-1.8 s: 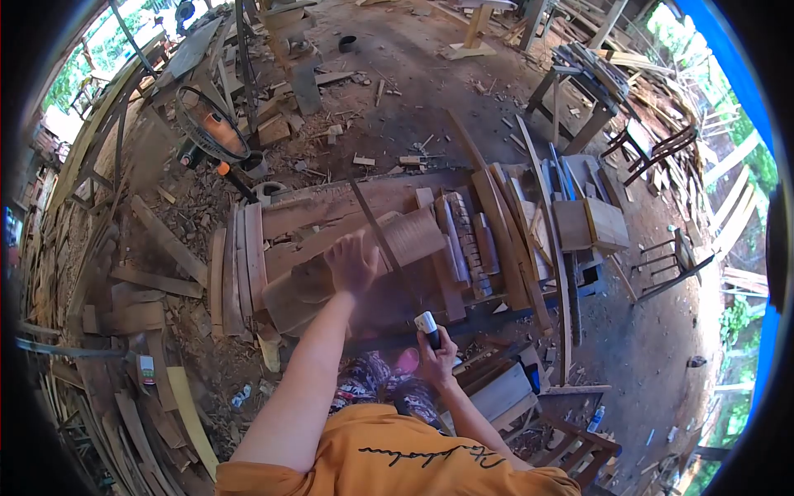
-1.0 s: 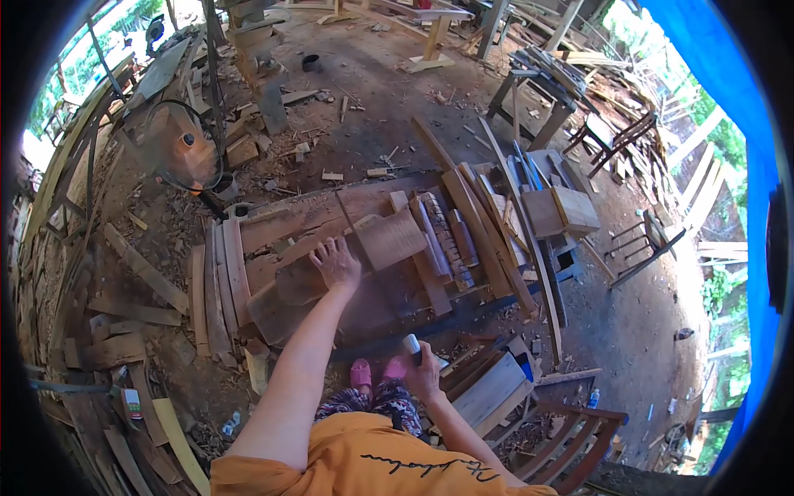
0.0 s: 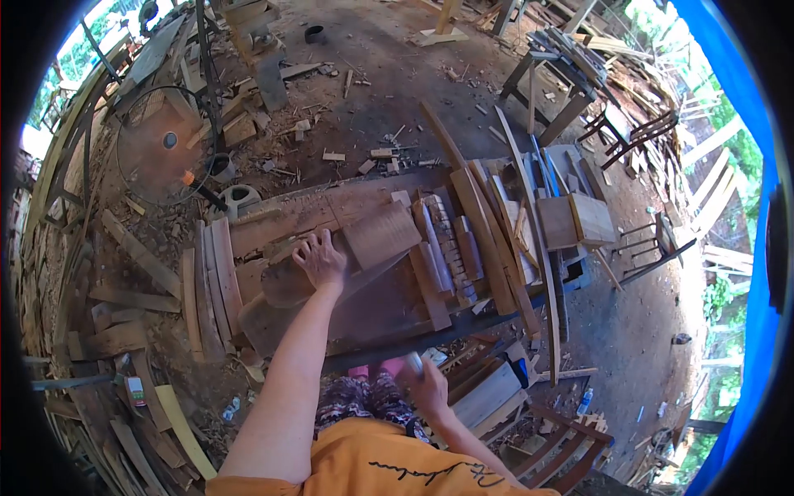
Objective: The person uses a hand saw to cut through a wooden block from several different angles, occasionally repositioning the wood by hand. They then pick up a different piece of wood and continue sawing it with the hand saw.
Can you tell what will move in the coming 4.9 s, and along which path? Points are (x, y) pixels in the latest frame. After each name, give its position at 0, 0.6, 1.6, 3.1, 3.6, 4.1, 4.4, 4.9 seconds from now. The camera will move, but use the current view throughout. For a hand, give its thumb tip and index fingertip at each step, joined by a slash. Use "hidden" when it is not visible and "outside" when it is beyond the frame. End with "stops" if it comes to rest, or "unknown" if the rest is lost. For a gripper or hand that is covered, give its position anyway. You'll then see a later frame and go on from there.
hand saw with white and black handle: (378, 298) (375, 296) (374, 305) (352, 270) (360, 276) (375, 294) (393, 315) (401, 324)
curved brown wooden block: (341, 253) (342, 261) (344, 271) (343, 276) (338, 268) stops
left hand: (330, 247)/(324, 231) (327, 243)/(319, 242) (330, 263)/(323, 254) (329, 257)/(325, 255) (329, 252)/(320, 252) (326, 256)/(323, 255) stops
right hand: (404, 363)/(413, 358) (399, 354)/(411, 352) (400, 365)/(409, 357) (376, 321)/(387, 319) (378, 312)/(389, 311) (402, 338)/(407, 333) (416, 355)/(425, 352) (421, 359)/(430, 349)

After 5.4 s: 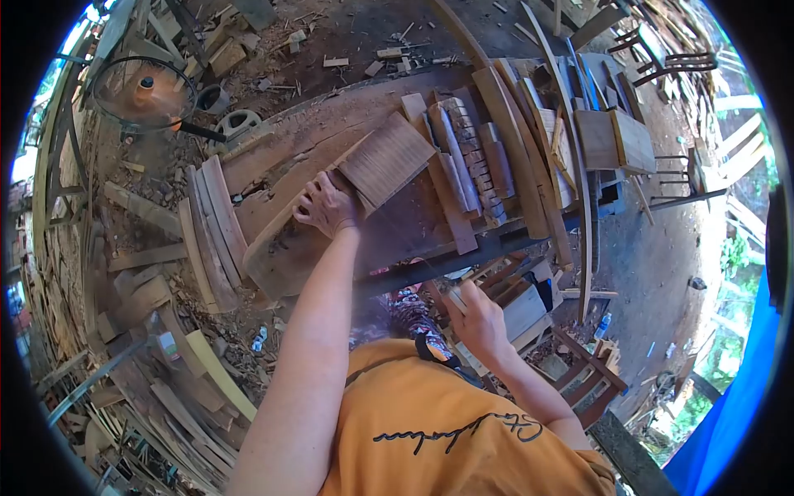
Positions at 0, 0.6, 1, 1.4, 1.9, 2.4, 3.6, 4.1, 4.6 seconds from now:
hand saw with white and black handle: (412, 254) (356, 189) (370, 201) (410, 254) (407, 248) (418, 264) (371, 192) (363, 181) (367, 181)
left hand: (327, 183)/(324, 180) (332, 172)/(324, 178) (342, 181)/(334, 173) (337, 176)/(332, 173) (335, 177)/(331, 172) (336, 175)/(331, 173) (333, 168)/(327, 173) (334, 166)/(326, 172) (345, 164)/(339, 168)
right hand: (439, 290)/(449, 277) (388, 232)/(398, 222) (385, 242)/(400, 237) (435, 297)/(448, 292) (427, 286)/(440, 278) (443, 302)/(454, 296) (400, 234)/(411, 227) (394, 223)/(406, 216) (384, 228)/(400, 224)

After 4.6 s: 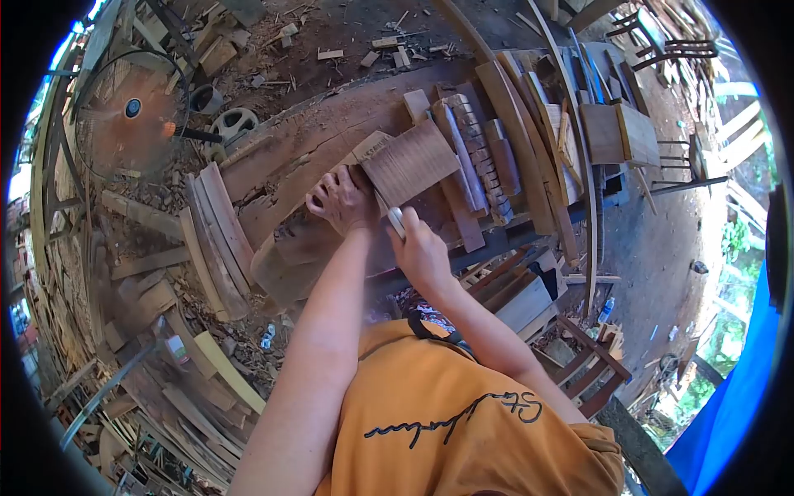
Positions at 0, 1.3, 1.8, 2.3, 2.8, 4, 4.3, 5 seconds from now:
hand saw with white and black handle: (375, 188) (424, 252) (417, 233) (389, 193) (379, 181) (381, 178) (362, 188) (353, 179)
curved brown wooden block: (365, 191) (364, 191) (366, 186) (367, 186) (364, 186) (362, 182) (342, 186) (346, 190)
left hand: (351, 170)/(344, 173) (349, 170)/(344, 172) (349, 167)/(340, 173) (349, 168)/(341, 172) (348, 165)/(341, 172) (348, 163)/(337, 167) (329, 174)/(313, 181) (330, 175)/(322, 182)
right hand: (395, 237)/(411, 231) (451, 301)/(464, 300) (446, 288)/(455, 283) (416, 249)/(430, 245) (404, 231)/(419, 226) (408, 228)/(418, 218) (396, 223)/(404, 216) (392, 225)/(397, 214)

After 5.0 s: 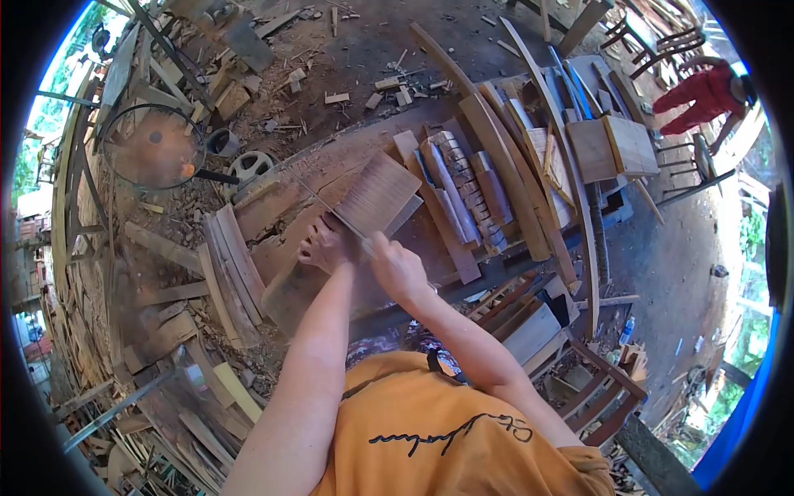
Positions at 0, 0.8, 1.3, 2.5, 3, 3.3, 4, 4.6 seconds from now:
hand saw with white and black handle: (342, 219) (382, 263) (389, 267) (384, 254) (395, 260) (383, 252) (396, 266) (366, 234)
right hand: (379, 260)/(384, 250) (409, 304)/(420, 295) (419, 309)/(429, 299) (412, 289)/(423, 281) (421, 296)/(433, 287) (415, 294)/(428, 288) (420, 298)/(434, 287) (391, 266)/(401, 257)

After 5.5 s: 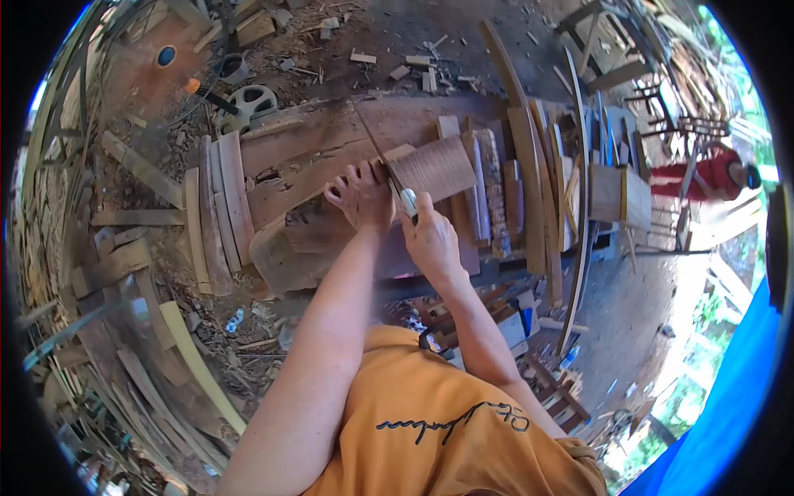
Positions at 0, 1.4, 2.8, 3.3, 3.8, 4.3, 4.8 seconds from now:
hand saw with white and black handle: (388, 167) (422, 239) (424, 273) (428, 272) (420, 249) (410, 218) (398, 193)
curved brown wooden block: (378, 191) (371, 208) (372, 199) (376, 198) (381, 193) (378, 189) (378, 179)
left hand: (374, 165)/(367, 169) (386, 216)/(367, 182) (371, 207)/(362, 175) (374, 212)/(366, 180) (372, 209)/(365, 175) (371, 206)/(366, 168) (372, 199)/(363, 164)
right hand: (401, 212)/(418, 209) (441, 311)/(454, 311) (443, 325)/(455, 324) (441, 319)/(453, 319) (432, 303)/(445, 297) (426, 279)/(440, 273) (413, 252)/(426, 247)

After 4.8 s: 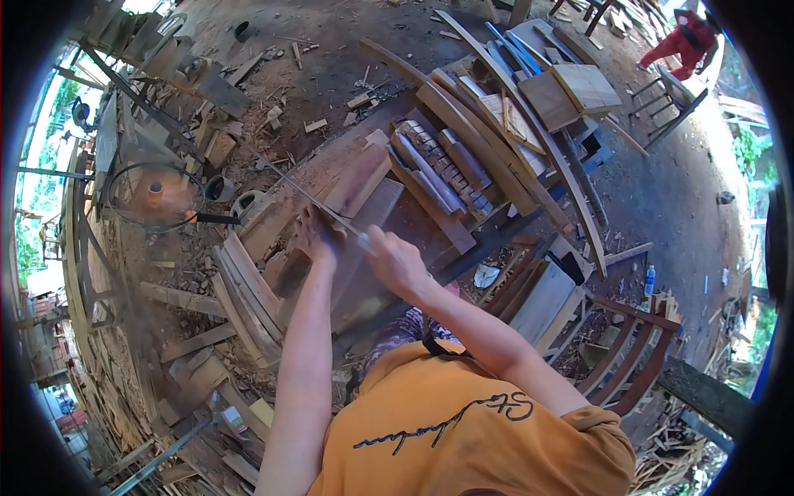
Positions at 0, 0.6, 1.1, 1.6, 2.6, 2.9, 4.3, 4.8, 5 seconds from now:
hand saw with white and black handle: (329, 212) (385, 239) (386, 237) (380, 252) (325, 223) (339, 229) (441, 204) (420, 229) (416, 226)
curved brown wooden block: (330, 212) (331, 220) (327, 231) (328, 232) (329, 232) (331, 233) (358, 256) hidden hidden
left hand: (334, 229)/(312, 207) (342, 241)/(317, 216) (327, 227)/(311, 217) (308, 221)/(305, 228) (308, 220)/(308, 229) (309, 223)/(309, 230) (372, 252)/(364, 226) (372, 276)/(338, 240) (360, 254)/(331, 214)
right hand: (368, 250)/(377, 241) (441, 302)/(457, 298) (435, 296)/(450, 289) (417, 285)/(431, 277) (364, 252)/(372, 243) (373, 255)/(378, 244) (479, 280)/(489, 280) (473, 302)/(485, 299) (469, 299)/(481, 296)

